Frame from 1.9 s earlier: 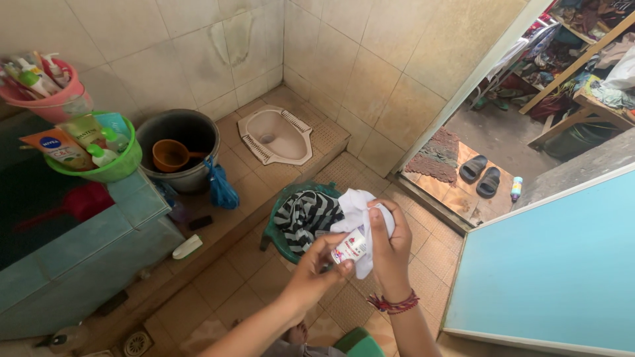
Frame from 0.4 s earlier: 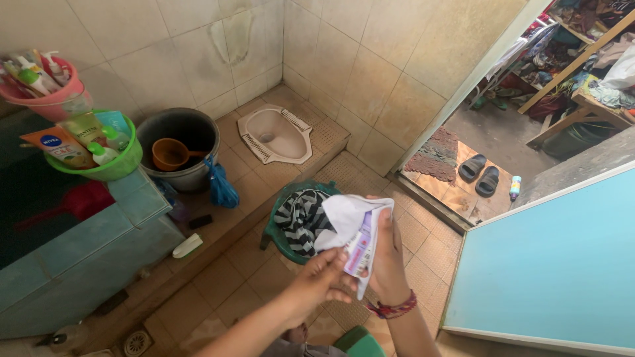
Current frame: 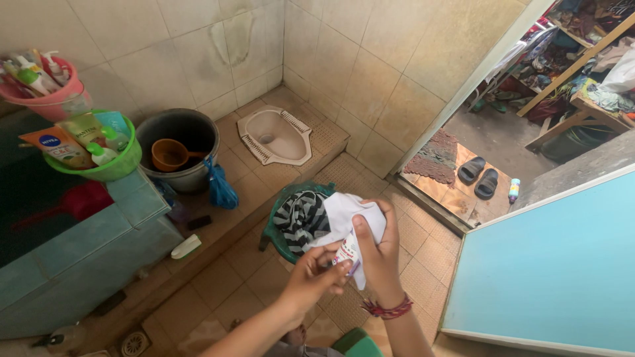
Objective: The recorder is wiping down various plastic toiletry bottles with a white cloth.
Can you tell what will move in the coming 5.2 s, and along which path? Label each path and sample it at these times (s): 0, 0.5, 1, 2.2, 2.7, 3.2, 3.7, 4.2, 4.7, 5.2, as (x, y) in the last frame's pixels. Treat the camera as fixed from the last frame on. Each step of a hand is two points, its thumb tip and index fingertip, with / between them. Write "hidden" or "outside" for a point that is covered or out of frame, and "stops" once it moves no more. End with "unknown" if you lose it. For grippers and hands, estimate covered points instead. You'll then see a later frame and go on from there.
small white bottle with purple cap: (348, 255) (354, 259) (346, 229) (350, 223) (355, 227) (354, 229) (352, 227) (348, 222) stops
white cloth: (352, 224) (345, 226) (339, 212) (358, 209) (374, 191) (374, 186) (368, 190) (354, 205) stops
left hand: (346, 264)/(344, 248) (353, 266)/(358, 269) (336, 249)/(341, 246) (344, 250)/(343, 241) (346, 252)/(347, 238) (347, 253)/(349, 224) (345, 249)/(351, 228) (340, 245)/(341, 214) (340, 245)/(338, 214) (339, 240)/(341, 215)
right hand: (359, 220)/(364, 207) (372, 217)/(364, 199) (363, 222)/(348, 214) (365, 231)/(358, 211) (386, 213)/(369, 199) (388, 208)/(372, 194) (385, 210)/(366, 199) (365, 228)/(357, 209) (360, 234)/(353, 216) (370, 225)/(356, 208)

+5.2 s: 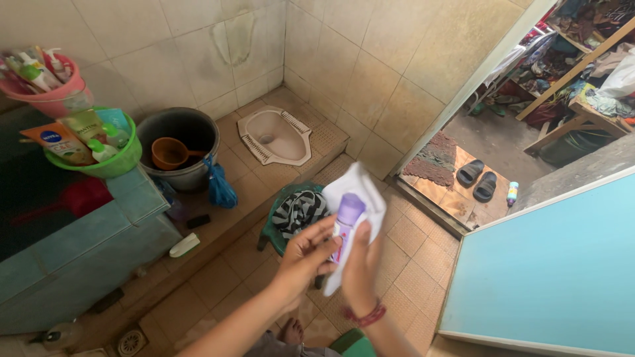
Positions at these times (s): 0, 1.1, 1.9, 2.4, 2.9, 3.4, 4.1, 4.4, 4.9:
small white bottle with purple cap: (344, 224) (346, 246) (338, 226) (343, 228) (341, 245) (345, 243) (346, 236) (345, 231) (349, 227)
white cloth: (357, 206) (366, 193) (345, 205) (355, 203) (363, 192) (366, 189) (362, 194) (355, 196) (354, 208)
left hand: (338, 242)/(341, 217) (344, 253)/(348, 228) (333, 235)/(334, 214) (344, 248)/(339, 213) (335, 248)/(345, 225) (347, 255)/(353, 224) (339, 249)/(341, 217) (341, 246)/(343, 215) (340, 244)/(345, 216)
right hand: (369, 227)/(356, 210) (380, 211)/(366, 196) (355, 234)/(356, 211) (364, 222)/(356, 206) (377, 212)/(365, 196) (383, 204)/(375, 184) (377, 212)/(367, 192) (373, 214)/(370, 187) (369, 236)/(381, 201)

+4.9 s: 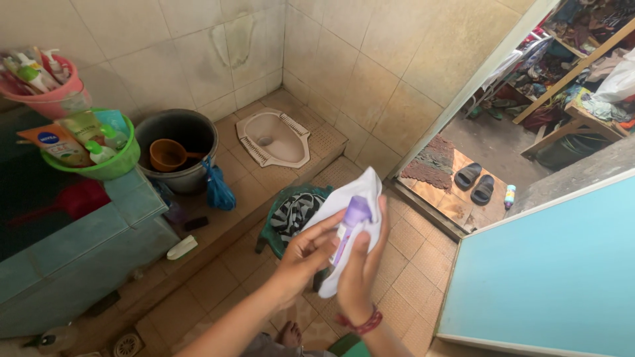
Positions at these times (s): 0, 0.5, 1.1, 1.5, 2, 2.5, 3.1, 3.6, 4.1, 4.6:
small white bottle with purple cap: (349, 227) (343, 227) (348, 240) (347, 245) (341, 237) (334, 232) (337, 231) (332, 230) (342, 252) (344, 251)
white cloth: (354, 208) (354, 201) (359, 198) (359, 193) (350, 203) (343, 213) (339, 213) (337, 208) (344, 203) (349, 201)
left hand: (339, 244)/(344, 216) (344, 252)/(341, 216) (342, 251)/(350, 223) (340, 250)/(349, 219) (339, 250)/(345, 215) (330, 242)/(331, 216) (335, 242)/(337, 214) (331, 239)/(331, 217) (340, 258)/(348, 233) (348, 263)/(355, 238)
right hand: (369, 236)/(381, 202) (370, 214)/(369, 185) (377, 215)/(372, 187) (378, 203)/(377, 173) (368, 215)/(366, 187) (353, 226)/(357, 198) (351, 229)/(364, 197) (352, 219)/(354, 191) (368, 202)/(358, 178) (370, 202)/(358, 182)

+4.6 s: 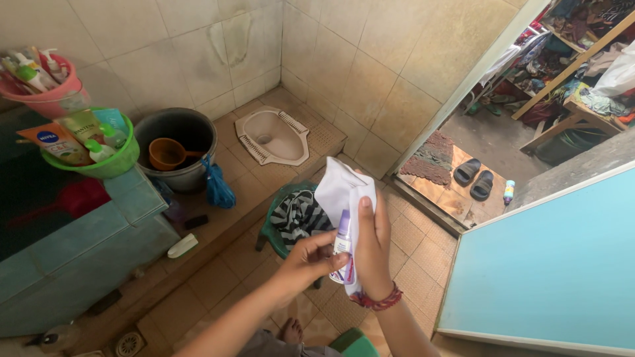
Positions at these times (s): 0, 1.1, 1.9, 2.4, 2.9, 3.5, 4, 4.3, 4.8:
small white bottle with purple cap: (342, 248) (352, 245) (345, 253) (342, 235) (338, 235) (332, 229) (322, 221) (326, 225) (320, 223)
white cloth: (346, 198) (348, 213) (344, 235) (343, 223) (333, 228) (340, 244) (337, 234) (339, 239) (334, 243)
left hand: (346, 260)/(354, 236) (344, 262)/(352, 229) (342, 267)/(346, 236) (347, 259)/(346, 227) (339, 254)/(339, 223) (328, 236)/(332, 229) (316, 226)/(328, 223) (317, 228)/(333, 228) (316, 228)/(327, 224)
right hand: (367, 199)/(355, 179) (387, 220)/(366, 193) (360, 219)/(333, 212) (366, 230)/(357, 204) (353, 232)/(355, 202) (366, 231)/(351, 204) (337, 241)/(349, 195) (350, 238)/(354, 201) (337, 236)/(338, 204)

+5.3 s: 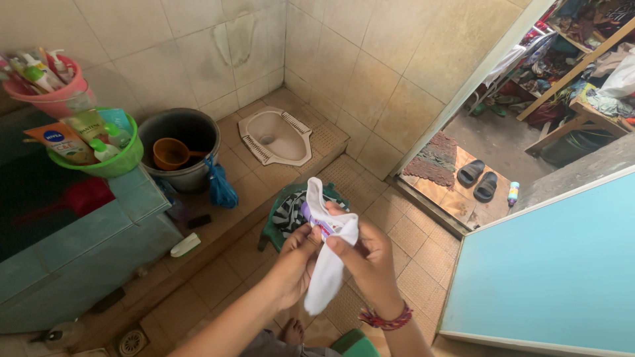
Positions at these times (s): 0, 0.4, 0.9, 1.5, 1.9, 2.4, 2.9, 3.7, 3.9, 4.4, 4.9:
small white bottle with purple cap: (316, 223) (318, 227) (313, 224) (306, 227) (278, 228) (234, 216) (188, 211) (186, 202) (185, 201) (185, 197) (187, 203)
white cloth: (330, 242) (332, 240) (326, 239) (317, 237) (283, 230) (234, 213) (197, 217) (189, 206) (195, 210) (196, 213) (187, 209)
left hand: (317, 227)/(327, 223) (311, 225)/(327, 224) (314, 226)/(325, 225) (300, 225)/(313, 221) (269, 221)/(284, 213) (224, 209)/(242, 198) (181, 207)/(201, 198) (183, 199)/(205, 193) (186, 201)/(207, 196) (191, 205)/(207, 195) (191, 204)/(211, 204)
right hand: (332, 240)/(330, 212) (342, 240)/(333, 215) (337, 231)/(332, 218) (319, 243)/(318, 213) (288, 237)/(286, 210) (236, 223)/(236, 193) (206, 212)/(203, 193) (187, 211)/(188, 177) (198, 198)/(197, 181) (206, 190)/(201, 181) (184, 219)/(188, 182)

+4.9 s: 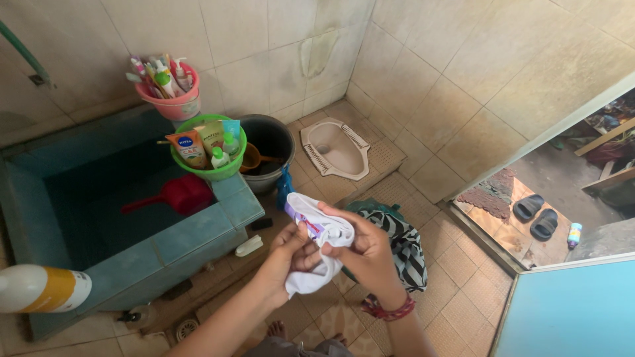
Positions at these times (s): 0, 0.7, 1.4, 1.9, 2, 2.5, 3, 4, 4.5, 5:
small white bottle with purple cap: (309, 225) (310, 229) (304, 222) (307, 227) (309, 227) (312, 226) (321, 224) (300, 247) (271, 230) (236, 186)
white cloth: (325, 236) (327, 244) (325, 240) (327, 239) (330, 242) (332, 242) (330, 249) (313, 249) (305, 234) (262, 172)
left hand: (304, 223)/(315, 223) (306, 227)/(317, 220) (313, 232)/(313, 211) (305, 225)/(316, 220) (305, 225)/(317, 219) (311, 227)/(319, 212) (330, 249)/(319, 212) (311, 256)/(305, 224) (277, 243)/(270, 225) (246, 196)/(242, 185)
right hand: (324, 246)/(325, 209) (331, 237)/(328, 212) (335, 232)/(327, 214) (328, 246)/(328, 211) (336, 237)/(332, 212) (334, 243)/(335, 215) (333, 236)/(326, 208) (323, 235)/(308, 218) (282, 223)/(277, 204) (235, 168)/(237, 155)

